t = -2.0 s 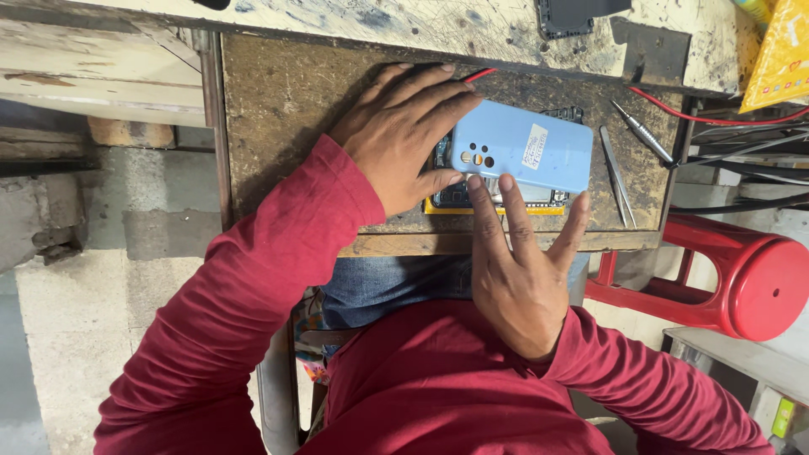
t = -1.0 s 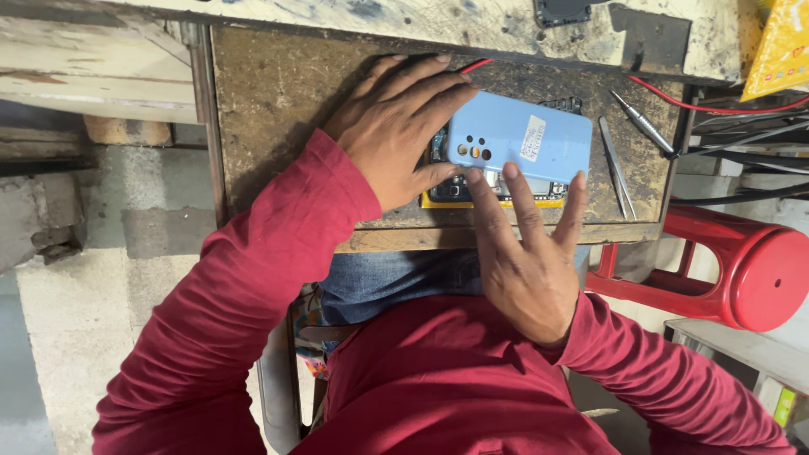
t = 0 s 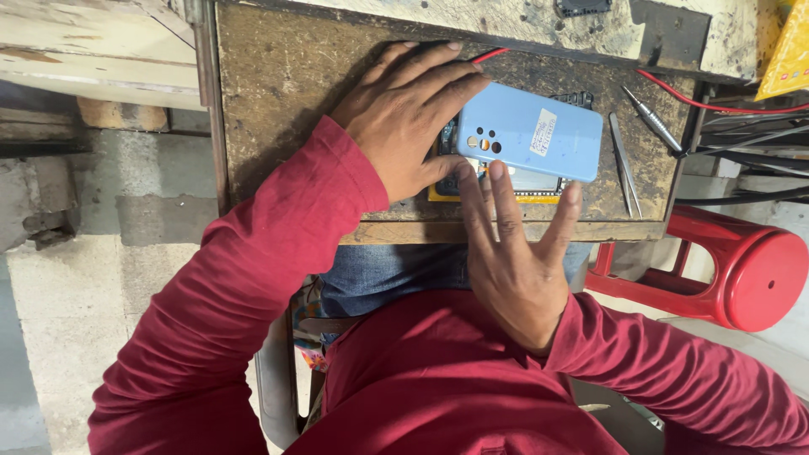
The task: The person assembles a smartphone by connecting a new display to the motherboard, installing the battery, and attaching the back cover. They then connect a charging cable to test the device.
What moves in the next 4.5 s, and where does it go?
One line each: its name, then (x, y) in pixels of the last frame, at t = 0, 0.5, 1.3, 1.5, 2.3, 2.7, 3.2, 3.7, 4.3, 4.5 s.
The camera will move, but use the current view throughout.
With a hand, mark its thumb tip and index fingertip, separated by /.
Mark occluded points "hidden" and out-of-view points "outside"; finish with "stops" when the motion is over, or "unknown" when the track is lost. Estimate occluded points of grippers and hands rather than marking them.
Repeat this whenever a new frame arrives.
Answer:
left hand: (460, 162)/(479, 71) (464, 163)/(479, 72) (462, 161)/(481, 71) (459, 159)/(482, 72) (462, 165)/(481, 72) (459, 208)/(478, 179) (449, 214)/(464, 184) (452, 216)/(467, 184) (453, 215)/(468, 182) (449, 205)/(458, 167)
right hand: (484, 231)/(486, 183) (493, 224)/(489, 192) (493, 220)/(490, 191) (484, 217)/(481, 184) (486, 219)/(489, 182) (488, 226)/(485, 192) (492, 227)/(484, 183) (495, 229)/(483, 186) (511, 227)/(486, 186) (510, 227)/(487, 184)

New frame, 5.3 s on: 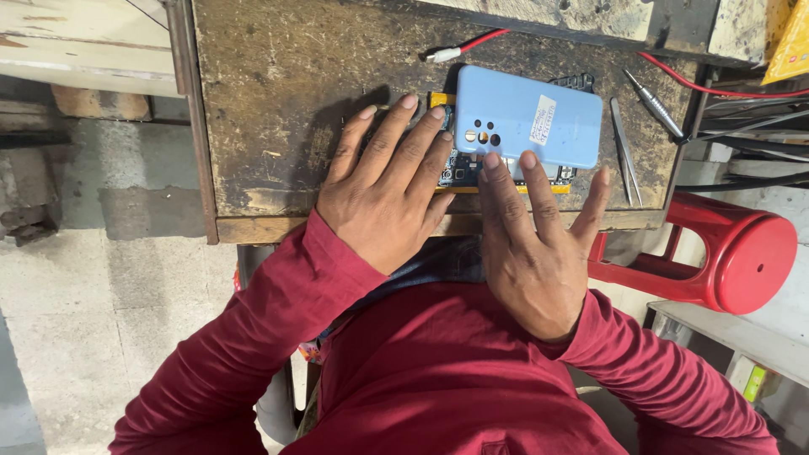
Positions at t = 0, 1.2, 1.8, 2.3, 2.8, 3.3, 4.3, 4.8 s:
light blue phone back cover: (528, 116) (528, 116) (521, 120) (521, 119) (509, 151) (511, 149) (531, 130) (522, 136)
smartphone body with new display: (512, 169) (512, 169) (512, 169) (512, 169) hidden hidden (531, 140) (513, 151)
left hand: (450, 196)/(443, 133) (444, 196)/(438, 129) (442, 193)/(429, 112) (438, 193)/(426, 104) (439, 200)/(446, 119) (444, 192)/(456, 140) (478, 137)/(476, 94) (508, 134)/(438, 62)
right hand: (496, 217)/(487, 172) (525, 189)/(548, 121) (535, 174)/(551, 76) (530, 173)/(544, 59) (522, 202)/(510, 131) (518, 195)/(511, 138) (554, 155)/(558, 120) (522, 182)/(543, 131)

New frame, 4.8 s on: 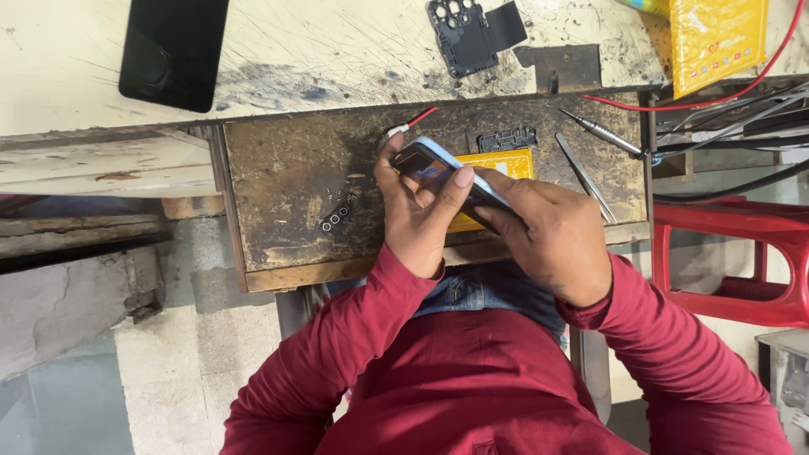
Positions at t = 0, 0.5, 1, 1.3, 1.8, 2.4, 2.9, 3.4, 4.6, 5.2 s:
smartphone body with new display: (465, 191) (466, 193) (472, 207) stops
left hand: (462, 178)/(404, 135) (456, 182)/(413, 139) (464, 188)/(417, 144) (468, 190)/(420, 144) (468, 191)/(420, 145) (475, 191)/(423, 144) (482, 194)/(429, 145) stops
right hand: (481, 214)/(486, 172) (495, 201)/(483, 168) (499, 175)/(505, 155) (502, 170)/(507, 156) (501, 171)/(503, 151) (510, 169)/(512, 151) (510, 168)/(508, 153) (515, 168)/(516, 161) (512, 167)/(510, 157) (507, 165)/(508, 157)

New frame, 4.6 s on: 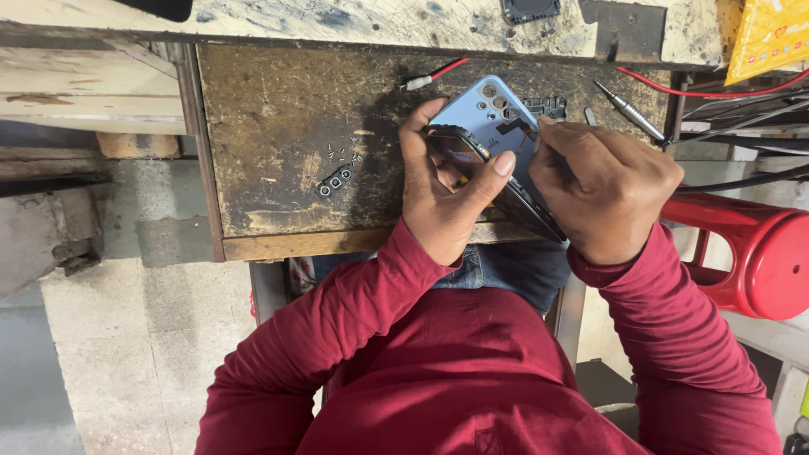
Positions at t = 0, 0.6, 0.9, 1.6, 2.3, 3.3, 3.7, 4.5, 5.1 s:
light blue phone back cover: (511, 142) (511, 142) (510, 140) (507, 138) (507, 137) (505, 138) (508, 146) (493, 176) (495, 187)
smartphone body with new display: (497, 182) (496, 183) (496, 181) (491, 178) (490, 178) (491, 178) (492, 180) (480, 210) (480, 220)
left hand: (504, 166)/(449, 105) (504, 164)/(448, 104) (501, 160)/(442, 99) (495, 157)/(438, 100) (494, 157)/(436, 100) (493, 155)/(435, 99) (492, 157)/(434, 98) (484, 224)/(434, 118) (477, 251)/(430, 125)
right hand: (545, 141)/(549, 130) (542, 138)/(547, 130) (541, 136)/(547, 130) (542, 132)/(544, 119) (540, 132)/(542, 118) (540, 135)/(543, 122) (535, 145)/(542, 128) (521, 220)/(493, 201) (510, 244)/(482, 218)

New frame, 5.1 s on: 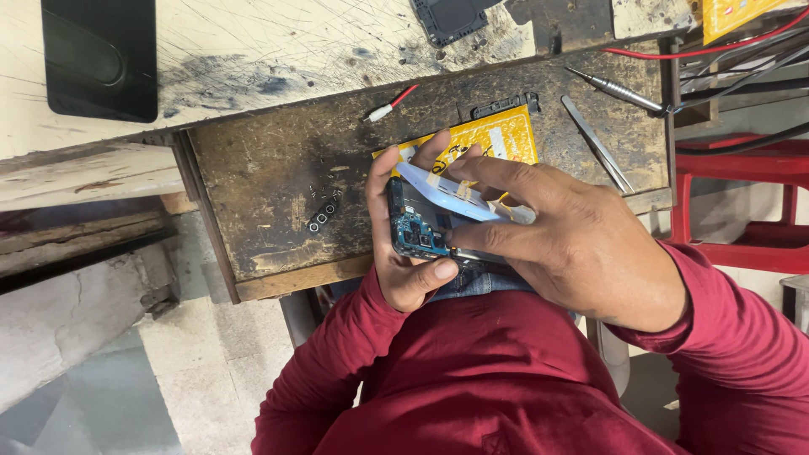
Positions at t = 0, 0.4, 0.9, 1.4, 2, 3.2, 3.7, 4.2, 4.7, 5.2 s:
light blue phone back cover: (465, 200) (467, 195) (468, 184) (471, 184) (471, 183) (480, 167) (504, 176) stops
smartphone body with new display: (455, 234) (459, 232) (462, 229) (463, 226) (465, 225) (395, 237) (444, 170) (431, 175) (385, 194) (369, 199)
left hand: (454, 265)/(394, 151) (456, 263)/(397, 149) (456, 250)/(398, 139) (454, 248)/(399, 138) (453, 243)/(399, 132) (356, 247)/(295, 173) (429, 193)/(333, 117) (454, 210)/(463, 182) (407, 224)/(406, 191) (389, 231)/(387, 208)
right hand: (489, 253)/(451, 234) (487, 246)/(454, 243) (481, 229)/(451, 228) (484, 225)/(453, 228) (480, 223)/(453, 229) (487, 145)/(465, 102) (501, 203)/(504, 175) (556, 172)/(566, 145) (490, 124)/(476, 80) (452, 112)/(448, 93)

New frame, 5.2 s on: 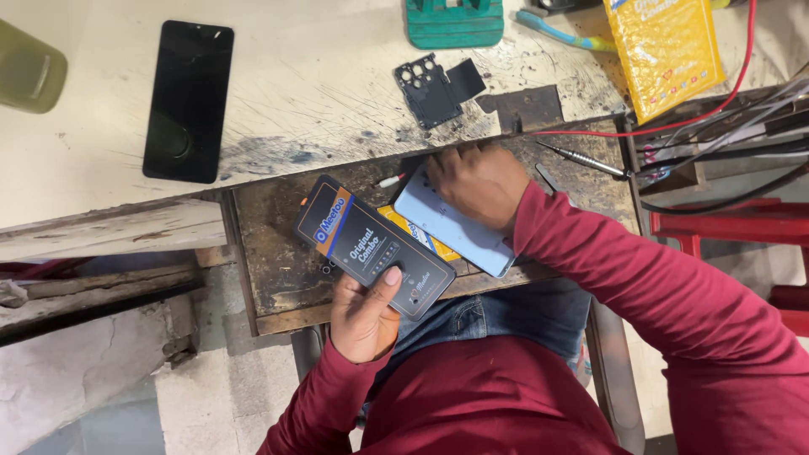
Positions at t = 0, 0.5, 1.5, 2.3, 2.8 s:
smartphone body with new display: (374, 248) (365, 244) (380, 225) (375, 226) (404, 172)
red charging cable with white plug: (404, 177) (485, 189) (480, 264) (478, 263) (491, 273)
left hand: (391, 276)/(390, 256) (379, 266)/(380, 247) (392, 239)/(403, 225) (402, 247)/(405, 234) (434, 216)/(441, 201)
right hand: (448, 177)/(445, 162) (497, 186)/(482, 164) (480, 274)/(486, 252) (474, 273)/(483, 257) (516, 254)/(524, 224)

